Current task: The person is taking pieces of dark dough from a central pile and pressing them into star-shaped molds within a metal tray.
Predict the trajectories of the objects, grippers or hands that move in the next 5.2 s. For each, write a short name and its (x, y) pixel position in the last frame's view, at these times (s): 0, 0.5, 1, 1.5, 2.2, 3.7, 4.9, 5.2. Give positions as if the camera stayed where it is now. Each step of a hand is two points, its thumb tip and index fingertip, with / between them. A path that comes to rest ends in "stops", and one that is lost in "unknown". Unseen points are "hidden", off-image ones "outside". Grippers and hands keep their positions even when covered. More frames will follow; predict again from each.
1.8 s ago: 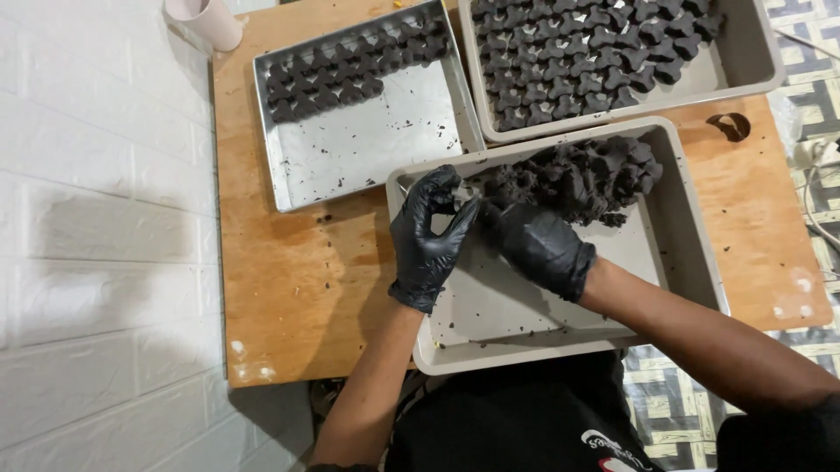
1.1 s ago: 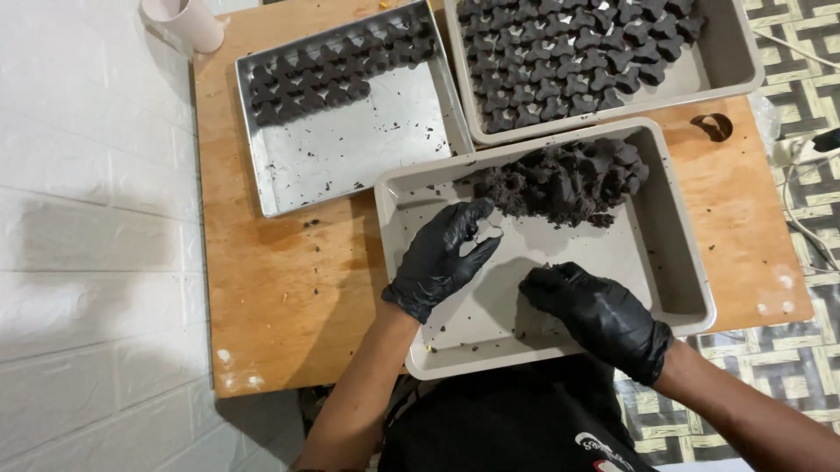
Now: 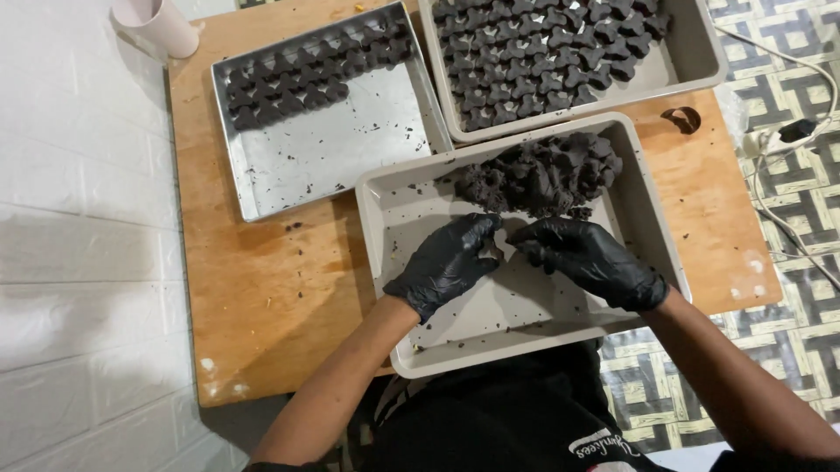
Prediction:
dark dough piece, bone-shaped: (528, 246) (500, 235) (504, 225) (497, 249) stops
left hand: (494, 258)/(497, 220) (494, 256)/(493, 208) (493, 261)/(496, 212) (502, 264)/(494, 220) (490, 257)/(484, 236) (487, 259)/(482, 259) (495, 260)/(491, 239) (476, 273)/(487, 247)
right hand: (523, 244)/(512, 227) (491, 253)/(489, 226) (502, 234)/(500, 209) (519, 281)/(507, 247) (502, 243)/(491, 219) (504, 252)/(504, 220) (514, 272)/(510, 251) (518, 279)/(510, 257)

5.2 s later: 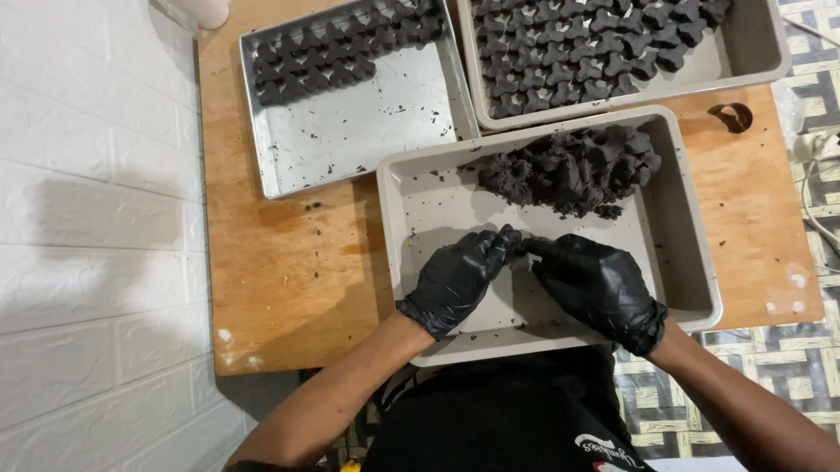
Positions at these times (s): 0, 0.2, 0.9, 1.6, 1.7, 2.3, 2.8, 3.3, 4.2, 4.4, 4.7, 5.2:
left hand: (493, 264)/(507, 239) (505, 259)/(508, 239) (515, 252)/(513, 246) (506, 253)/(501, 245) (507, 252)/(501, 249) (507, 254)/(501, 250) (501, 251)/(495, 244) (508, 254)/(502, 247) (502, 260)/(499, 252) (511, 256)/(503, 237) (508, 256)/(502, 216) (501, 264)/(499, 225)
right hand: (536, 274)/(530, 251) (537, 284)/(527, 261) (541, 271)/(523, 245) (537, 252)/(514, 220) (530, 258)/(514, 231) (542, 272)/(528, 240) (537, 268)/(509, 243) (533, 250)/(522, 229) (552, 247)/(534, 225) (537, 260)/(517, 241) (519, 267)/(511, 238) (510, 244)/(511, 218)

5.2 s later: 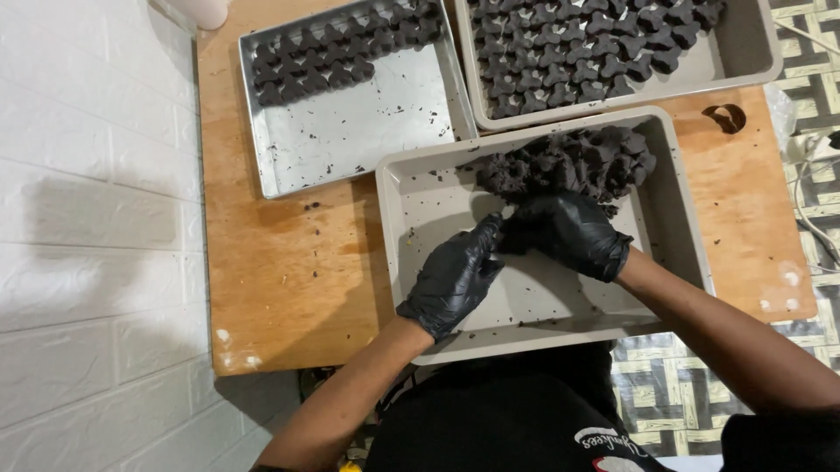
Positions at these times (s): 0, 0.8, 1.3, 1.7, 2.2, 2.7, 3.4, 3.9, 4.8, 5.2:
small metal cookie cutter: (505, 240) (513, 239) (507, 240) (509, 247) (466, 222) (476, 225) (495, 243) (493, 241) (494, 239) (503, 244)
left hand: (500, 261)/(497, 223) (507, 270)/(500, 237) (506, 255)/(500, 256) (505, 255)/(500, 253) (466, 226)/(470, 201) (480, 227)/(476, 206) (494, 257)/(491, 232) (496, 263)/(489, 236) (497, 256)/(492, 227) (506, 252)/(499, 238)
right hand: (508, 242)/(509, 216) (533, 248)/(521, 219) (524, 290)/(516, 241) (529, 290)/(513, 250) (514, 288)/(498, 229) (508, 295)/(485, 245) (522, 280)/(511, 231) (520, 292)/(505, 248) (515, 279)/(501, 210) (500, 257)/(504, 196)

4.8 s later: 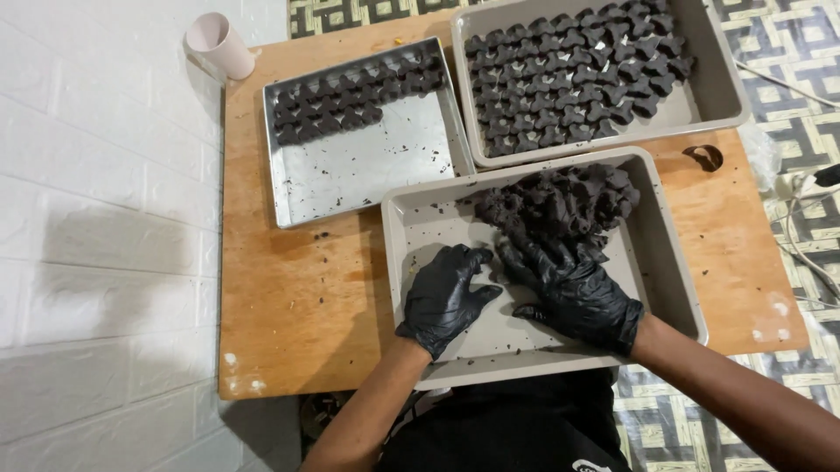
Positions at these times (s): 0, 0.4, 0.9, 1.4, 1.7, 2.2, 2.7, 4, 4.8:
small metal cookie cutter: (490, 269) (497, 274) (497, 276) (495, 274) (496, 275) (496, 275) (501, 271) (478, 249) (473, 246)
left hand: (492, 285)/(487, 258) (500, 281)/(494, 268) (500, 283)/(497, 276) (499, 284)/(486, 276) (500, 283)/(489, 274) (497, 283)/(489, 272) (503, 279)/(493, 268) (474, 255)/(468, 242) (468, 252)/(462, 237)
right hand: (510, 308)/(495, 242) (495, 286)/(498, 229) (510, 280)/(498, 257) (524, 283)/(504, 251) (514, 280)/(498, 243) (520, 280)/(501, 248) (520, 285)/(496, 246) (519, 279)/(503, 267) (524, 283)/(509, 268)

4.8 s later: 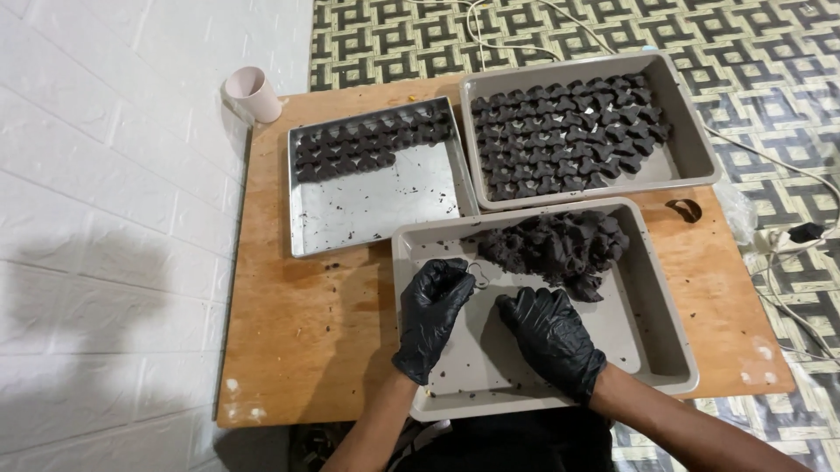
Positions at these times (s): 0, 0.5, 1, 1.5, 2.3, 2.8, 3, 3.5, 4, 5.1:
small metal cookie cutter: (476, 275) (284, 218) (241, 218) (247, 218) (258, 218) (427, 257) (486, 287) (477, 275) (489, 281) (485, 288)
dark dough piece, bone-shaped: (501, 303) (476, 246) (399, 149) (393, 155) (404, 155) stops
left hand: (471, 280)/(466, 267) (281, 219)/(259, 215) (240, 224)/(223, 225) (248, 221)/(229, 221) (258, 220)/(237, 219) (426, 257)/(415, 256) (486, 288)/(484, 275) (479, 278)/(477, 264) (485, 280)/(498, 264) (482, 289)/(496, 267)
right hand: (522, 315)/(508, 300) (491, 278)/(478, 249) (402, 160)/(391, 143) (402, 161)/(394, 141) (451, 192)/(449, 168) (578, 315)/(582, 282) (565, 301)/(579, 270) (517, 310)/(511, 299) (530, 302)/(523, 284) (543, 308)/(534, 290)

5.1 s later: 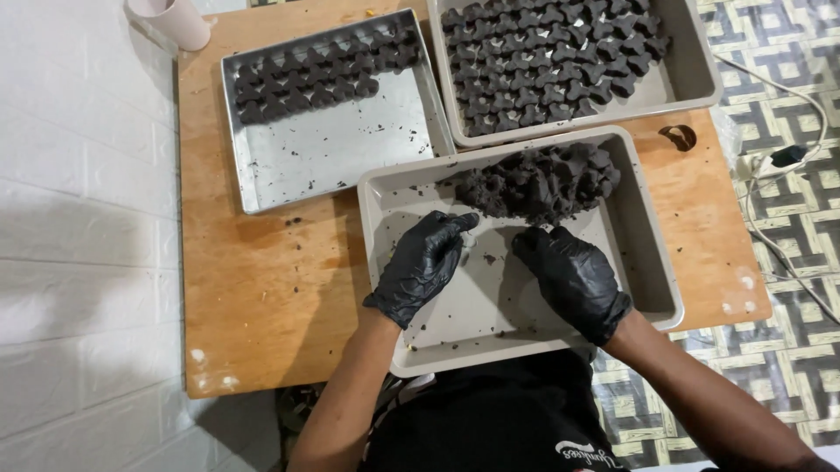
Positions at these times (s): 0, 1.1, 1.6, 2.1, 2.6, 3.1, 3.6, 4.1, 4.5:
small metal cookie cutter: (467, 239) (477, 236) (478, 244) (479, 245) (480, 257) (486, 250) (487, 241) (483, 251) (475, 249)
small lump of dark dough: (522, 244) (508, 240) (485, 242) (481, 245) (480, 257) (487, 250) (487, 244) (483, 251) (480, 252)
left hand: (464, 239)/(478, 215) (479, 250)/(475, 217) (482, 261)/(477, 244) (486, 258)/(480, 237) (487, 261)/(480, 248) (480, 256)/(467, 255) (483, 262)/(479, 238) (477, 258)/(471, 238) (471, 258)/(465, 240)
right hand: (530, 256)/(519, 237) (517, 243)/(504, 217) (489, 251)/(482, 233) (504, 267)/(492, 258) (514, 263)/(507, 242) (495, 234)/(496, 221) (492, 242)/(489, 225) (501, 228)/(487, 210) (490, 244)/(479, 227)

